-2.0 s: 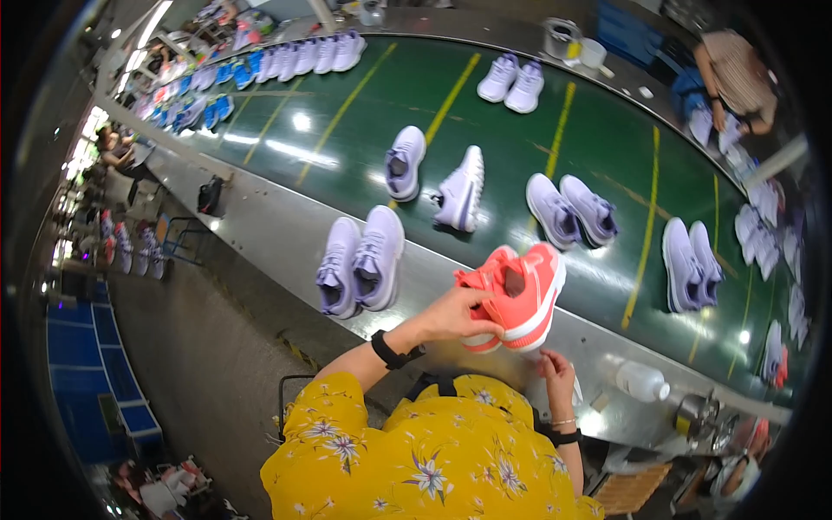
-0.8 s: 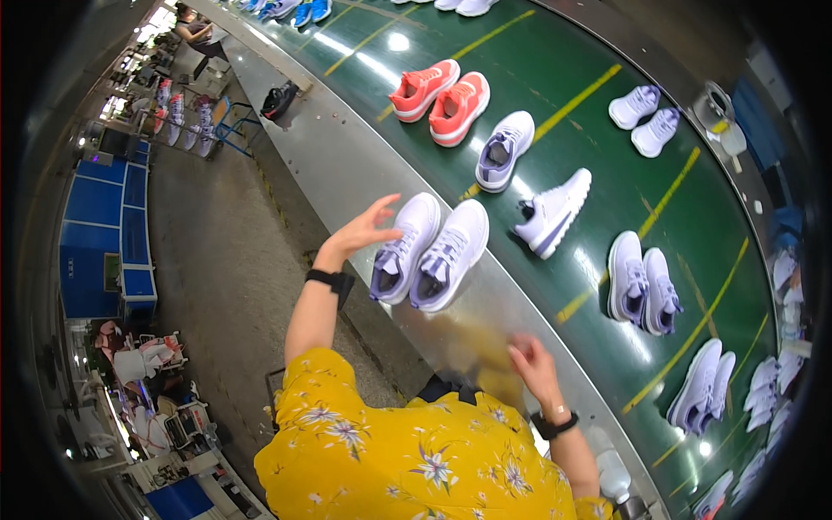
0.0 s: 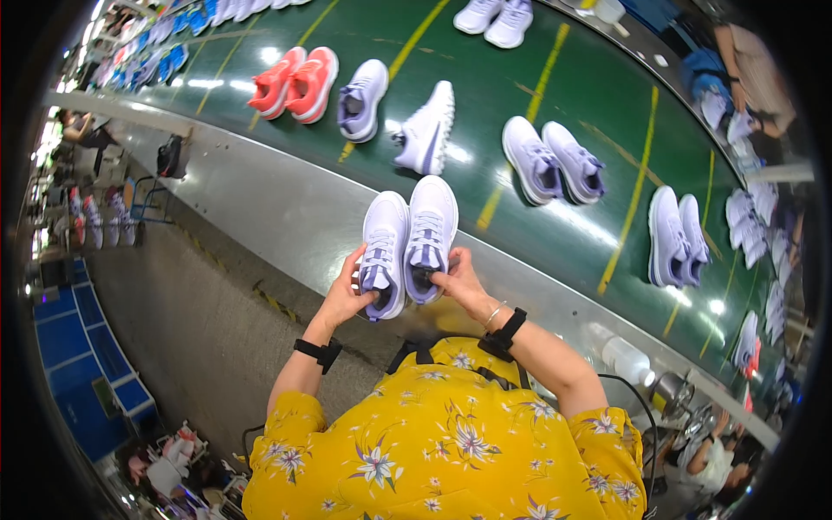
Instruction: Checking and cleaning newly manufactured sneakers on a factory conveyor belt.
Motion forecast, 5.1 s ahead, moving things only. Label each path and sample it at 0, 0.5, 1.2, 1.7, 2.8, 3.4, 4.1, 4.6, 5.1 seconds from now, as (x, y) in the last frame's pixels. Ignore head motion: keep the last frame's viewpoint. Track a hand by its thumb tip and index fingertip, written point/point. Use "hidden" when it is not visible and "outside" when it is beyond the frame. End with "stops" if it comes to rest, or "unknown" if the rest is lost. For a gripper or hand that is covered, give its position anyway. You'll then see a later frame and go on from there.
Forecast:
lavender sneaker: (383, 253) (436, 274) stops
lavender sneaker: (430, 237) (501, 288) (539, 347) (556, 374) (544, 332) (526, 320) (537, 326) stops
small white cloth: (557, 352) (557, 352) (557, 352) (557, 352) (557, 352) (557, 352) (565, 351) (600, 359) (655, 362)
left hand: (375, 296)/(364, 244) (499, 295)/(472, 248) (530, 348)/(513, 281) (548, 380)/(536, 306) (548, 335)/(537, 281) (536, 318)/(513, 272) (544, 324)/(521, 274) stops
right hand: (432, 275)/(448, 255) (511, 323)/(519, 306) (558, 358)/(566, 351) (562, 372)/(570, 367) (661, 426)/(661, 427) (661, 419)/(664, 419) (578, 368)/(588, 364) (608, 375)/(614, 375) (657, 376)/(662, 373)

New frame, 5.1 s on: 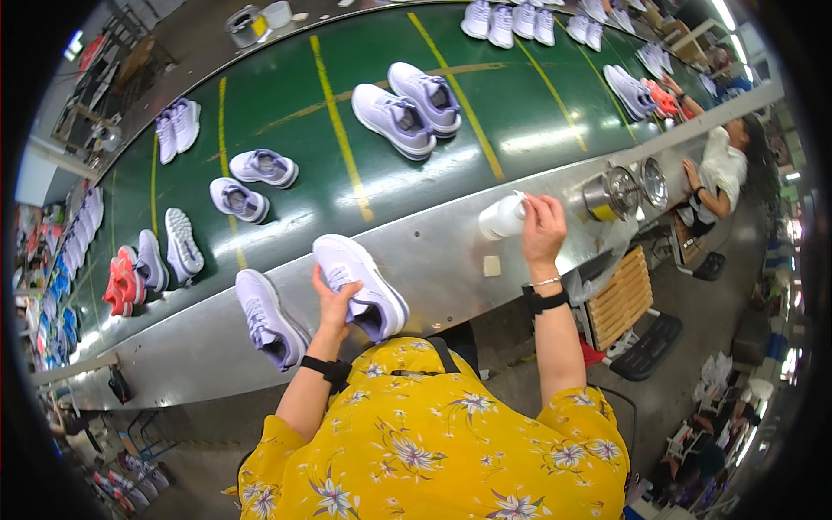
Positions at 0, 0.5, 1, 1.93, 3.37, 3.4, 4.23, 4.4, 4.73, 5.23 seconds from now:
lavender sneaker: (361, 286) (367, 280) (371, 279) (369, 273) stops
small white cloth: (520, 196) (529, 208) (567, 214) (530, 215) (370, 245) (374, 249) (366, 234) (373, 238) (379, 248) (376, 240)
white plastic bottle: (502, 217) (507, 218) (521, 213) (506, 223) stops
left hand: (359, 284)/(321, 263) (371, 279)/(330, 261) (374, 281)/(334, 258) (369, 272)/(334, 250) (380, 280)/(338, 256) stops
right hand: (527, 204)/(529, 196) (523, 212)/(535, 198) (558, 209)/(567, 203) (526, 217)/(537, 202) (379, 247)/(375, 243) (383, 252)/(379, 248) (375, 238)/(371, 234) (383, 242)/(380, 238) (389, 251)/(385, 246) (389, 249)/(383, 243)

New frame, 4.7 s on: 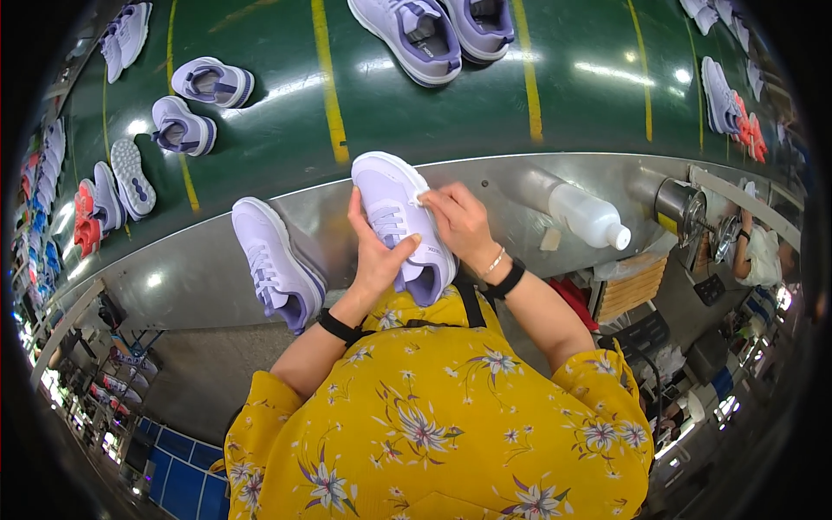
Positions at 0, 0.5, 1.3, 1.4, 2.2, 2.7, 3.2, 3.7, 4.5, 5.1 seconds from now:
lavender sneaker: (277, 261) (277, 261) (277, 261) (277, 261) (277, 261) (277, 261) (277, 261) (277, 261) (291, 246) (323, 229)
lavender sneaker: (403, 226) (403, 224) (405, 227) (405, 227) (405, 218) (407, 222) (410, 217) (408, 217) (352, 205) (368, 188)
small white cloth: (417, 199) (415, 186) (420, 200) (418, 196) (415, 176) (427, 201) (420, 175) (471, 202) (492, 233) (492, 233)
left hand: (415, 237)/(359, 187) (414, 238)/(358, 187) (415, 235)/(360, 186) (415, 235)/(360, 185) (417, 230)/(364, 181) (416, 230)/(363, 182) (418, 226)/(367, 176) (408, 230)/(364, 176) (295, 275)/(274, 259) (251, 196)/(229, 184)
right hand: (429, 201)/(425, 195) (428, 196)/(423, 190) (433, 206)/(425, 194) (433, 206)/(424, 194) (433, 193)/(423, 180) (439, 207)/(431, 197) (433, 184)/(427, 173) (480, 207)/(479, 203) (388, 287)/(354, 273) (387, 263)/(372, 252)

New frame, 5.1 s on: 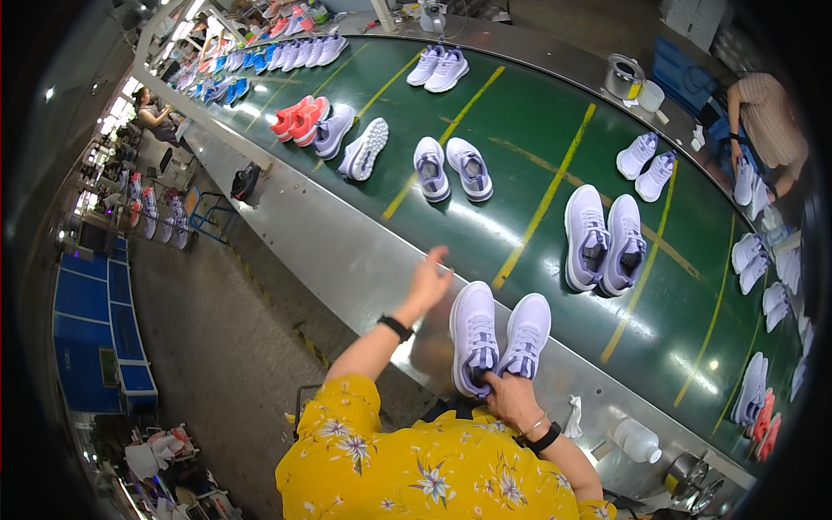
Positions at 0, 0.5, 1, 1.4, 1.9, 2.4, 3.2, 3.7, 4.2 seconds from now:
lavender sneaker: (474, 337) (494, 306) (463, 190) (460, 198) stops
lavender sneaker: (524, 339) (535, 312) (500, 186) (497, 198) stops
pair of small lavender sneakers: (451, 169) (448, 175) (355, 219) (390, 262) (394, 269) stops
large lavender sneaker: (585, 238) (585, 238) (585, 238) (585, 241) (584, 241) (533, 352) (537, 350) (548, 358) (552, 363)
large lavender sneaker: (623, 244) (623, 244) (623, 244) (626, 238) (622, 243) (578, 356) (578, 358) (597, 373) (599, 382)
left hand: (450, 272)/(445, 249) (466, 210)/(455, 185) (377, 267)/(361, 248) (407, 311)/(395, 290) (397, 318)/(395, 302) (519, 362)/(520, 337) (518, 373)/(524, 337) (523, 392)/(532, 377) (526, 406)/(536, 377)
right hand: (490, 393)/(488, 378) (497, 355)/(509, 336) (479, 244)/(474, 215) (598, 282)/(614, 252) (591, 289)/(598, 266) (538, 408)/(545, 396) (583, 390)/(588, 372) (601, 400)/(591, 386) (613, 410)/(598, 394)

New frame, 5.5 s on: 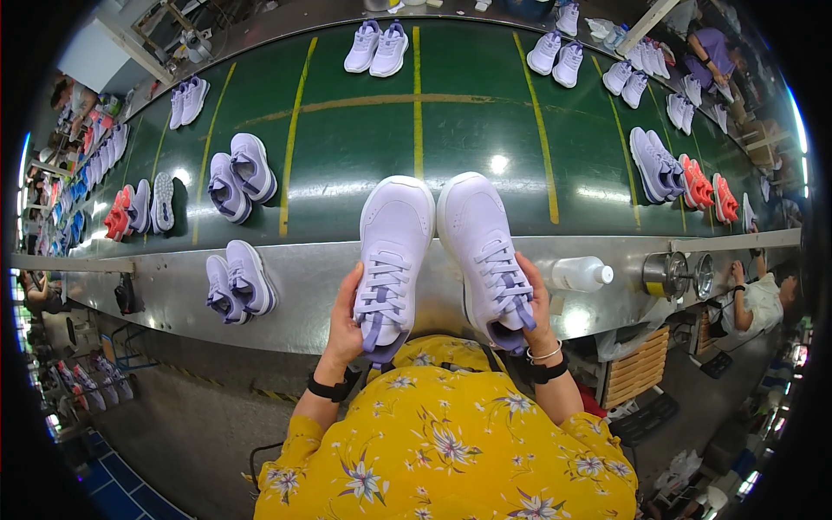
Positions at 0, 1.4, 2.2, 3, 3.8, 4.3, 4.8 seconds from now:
large lavender sneaker: (485, 259) (450, 255) (461, 270) (457, 270) stops
small white cloth: hidden hidden (494, 290) (468, 238) (464, 247) (465, 245) (469, 258)
left hand: (388, 319)/(366, 266) (406, 306)/(403, 269) (450, 304)/(470, 298) (456, 302)/(472, 297) stops
right hand: (499, 298)/(510, 253) (471, 277)/(483, 252) (501, 306)/(506, 290) (482, 250)/(483, 243) (482, 242)/(471, 237) (469, 245)/(471, 237) (475, 255)/(472, 248)

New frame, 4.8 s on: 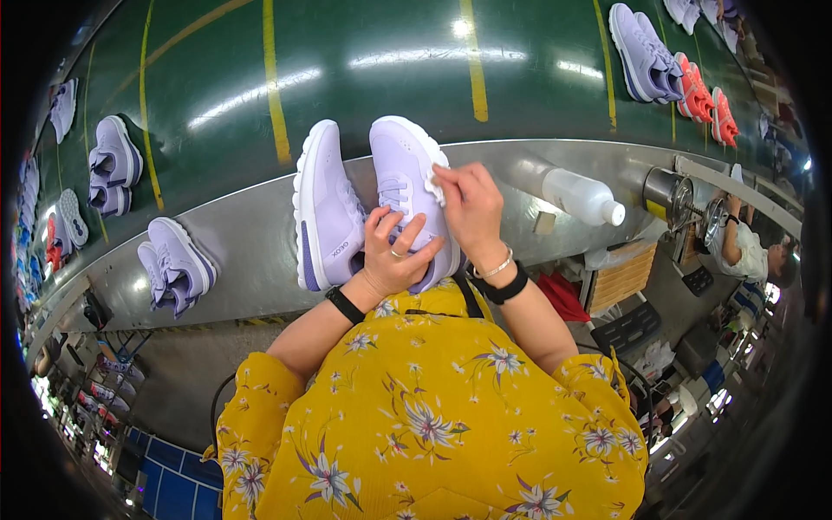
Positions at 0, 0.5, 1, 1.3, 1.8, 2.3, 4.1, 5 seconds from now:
large lavender sneaker: (325, 207) (325, 207) (325, 207) (325, 207) (325, 207) (325, 207) (329, 208) (292, 95)
large lavender sneaker: (413, 196) (420, 195) (421, 193) (420, 197) (419, 195) (437, 190) (462, 185) (358, 61)
small white cloth: (435, 183) (436, 172) (430, 154) (422, 150) (441, 179) (499, 220) hidden hidden
left hand: (426, 246)/(439, 243) (429, 244)/(441, 241) (431, 246)/(445, 241) (426, 245)/(441, 238) (425, 239)/(440, 232) (455, 233)/(479, 219) (302, 207)/(346, 193) (252, 107)/(278, 89)
right hand: (444, 178)/(438, 169) (443, 160)/(437, 157) (435, 145)/(431, 140) (428, 140)/(425, 135) (448, 172)/(442, 167) (505, 216)/(504, 208) (486, 212)/(473, 194) (387, 88)/(394, 57)

